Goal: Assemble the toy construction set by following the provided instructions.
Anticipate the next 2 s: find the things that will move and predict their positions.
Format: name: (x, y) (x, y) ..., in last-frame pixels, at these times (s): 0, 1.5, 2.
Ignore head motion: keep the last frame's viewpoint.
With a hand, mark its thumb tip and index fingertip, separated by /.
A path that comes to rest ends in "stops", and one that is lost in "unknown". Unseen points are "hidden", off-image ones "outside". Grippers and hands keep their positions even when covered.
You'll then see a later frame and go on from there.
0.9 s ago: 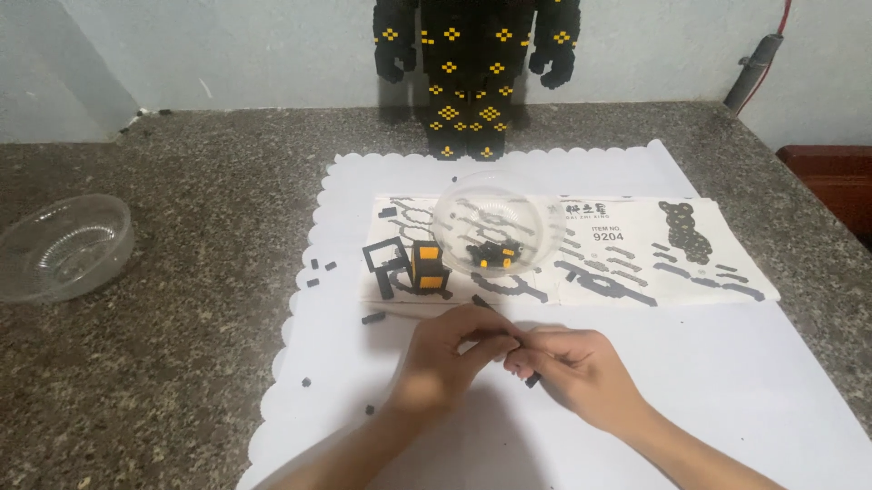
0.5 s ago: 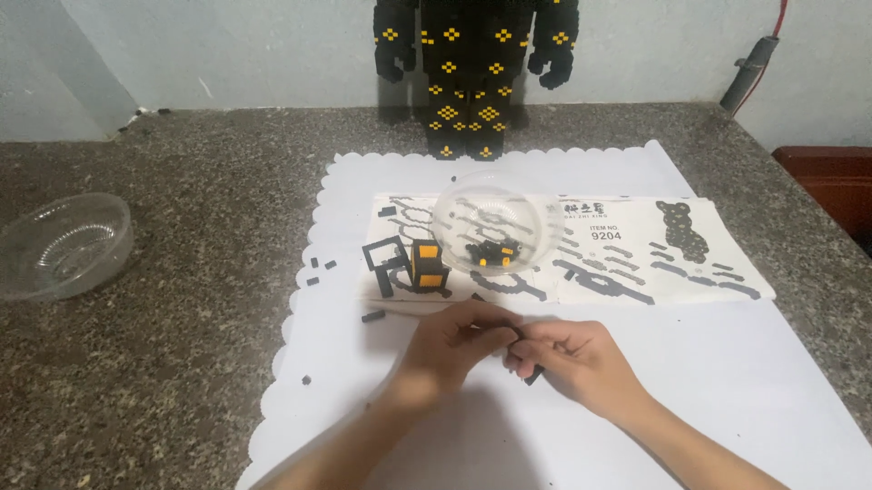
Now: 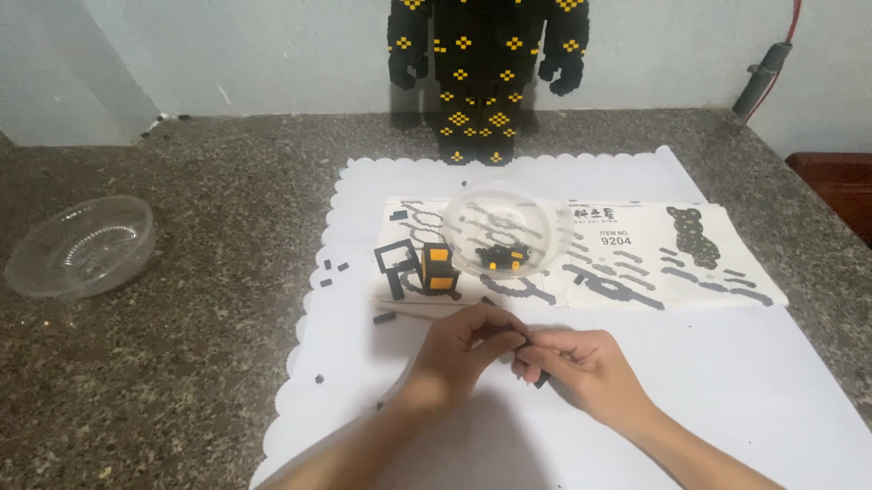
black toy brick strip: (527, 348) (523, 342) (515, 329)
left hand: (513, 339)/(521, 336) (516, 336)/(517, 328) (498, 330)/(501, 319)
right hand: (527, 351)/(521, 375) (520, 350)/(505, 327) (536, 331)/(495, 315)

